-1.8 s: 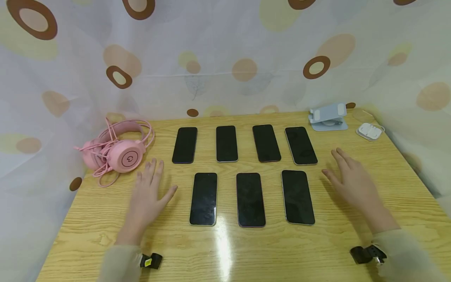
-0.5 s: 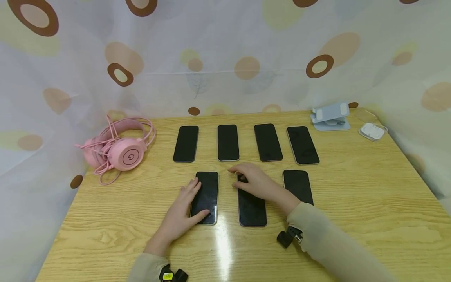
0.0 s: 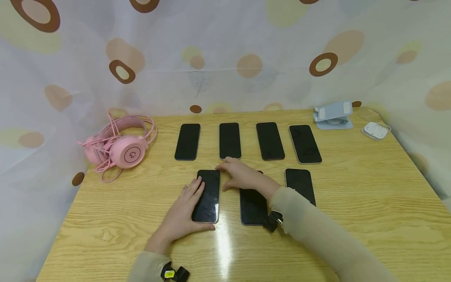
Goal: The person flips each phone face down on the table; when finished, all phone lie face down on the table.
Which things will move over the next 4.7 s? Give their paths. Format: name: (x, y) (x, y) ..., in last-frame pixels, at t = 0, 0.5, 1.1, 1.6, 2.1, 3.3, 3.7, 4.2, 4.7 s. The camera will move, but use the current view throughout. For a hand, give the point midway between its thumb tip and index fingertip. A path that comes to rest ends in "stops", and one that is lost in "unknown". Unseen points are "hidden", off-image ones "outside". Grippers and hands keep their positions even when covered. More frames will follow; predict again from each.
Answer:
pale yellow phone: (207, 196) (207, 197) (204, 194) (202, 191) (195, 195) stops
left hand: (216, 200) (216, 200) (214, 198) (209, 197) (200, 199) (196, 205) (198, 204) (225, 199) (250, 201)
right hand: (223, 177) (222, 179) (217, 173) (207, 171) (201, 175) (204, 179) (207, 176) (233, 172) (264, 173)

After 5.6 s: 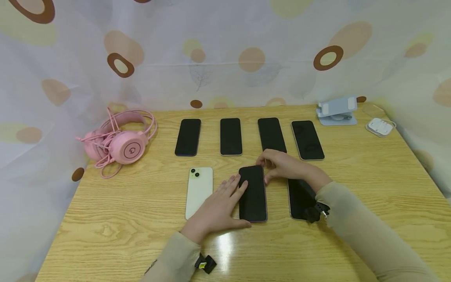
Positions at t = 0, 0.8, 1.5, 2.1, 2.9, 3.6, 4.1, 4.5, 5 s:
pink-purple phone: (253, 193) (240, 190) (230, 191) (238, 192) stops
left hand: (253, 200) (245, 196) (234, 197) (238, 197) (249, 195) (299, 203) (300, 204) unknown
right hand: (263, 172) (245, 166) (235, 170) (240, 170) (257, 168) (312, 171) (309, 174) (307, 177) (308, 173)

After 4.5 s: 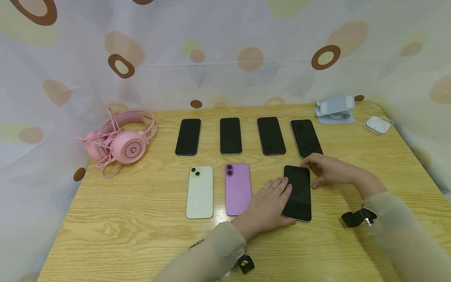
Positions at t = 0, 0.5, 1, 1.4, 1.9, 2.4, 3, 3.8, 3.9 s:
pale blue phone: (297, 193) (298, 191) (289, 186) (280, 184) (277, 188) (280, 188) (279, 188) (278, 202) (278, 202)
right hand: (307, 175) (308, 171) (297, 163) (285, 162) (279, 165) (277, 166) (276, 167) (213, 137) (209, 137)

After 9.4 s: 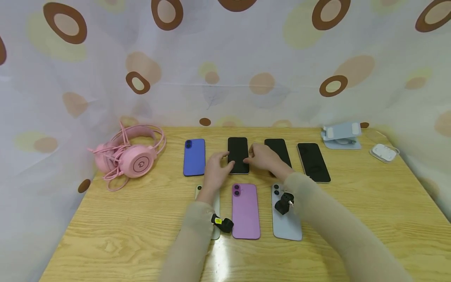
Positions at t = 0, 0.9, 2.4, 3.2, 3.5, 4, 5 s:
pale blue phone: (238, 155) (237, 155) (222, 151) (232, 155) stops
left hand: (236, 156) (238, 160) (223, 151) (229, 158) (231, 161) (240, 156) (278, 162)
right hand: (251, 157) (251, 157) (235, 160) (245, 163) (248, 163) (256, 158) (291, 162)

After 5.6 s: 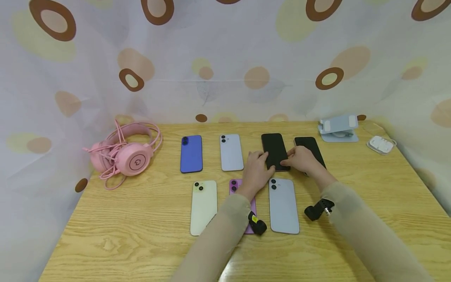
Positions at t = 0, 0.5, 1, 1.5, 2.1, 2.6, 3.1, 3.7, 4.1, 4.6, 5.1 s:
pink-purple phone: (275, 152) (275, 148) (272, 144) (265, 143) (259, 146) (263, 148) (269, 151) stops
left hand: (274, 158) (275, 157) (275, 154) (271, 147) (262, 147) (260, 150) (267, 156) (278, 157) (299, 160) (307, 164) (306, 164)
right hand: (287, 157) (287, 153) (282, 146) (272, 146) (270, 156) (274, 157) (282, 157) (295, 155) (316, 156) (320, 160) (320, 157)

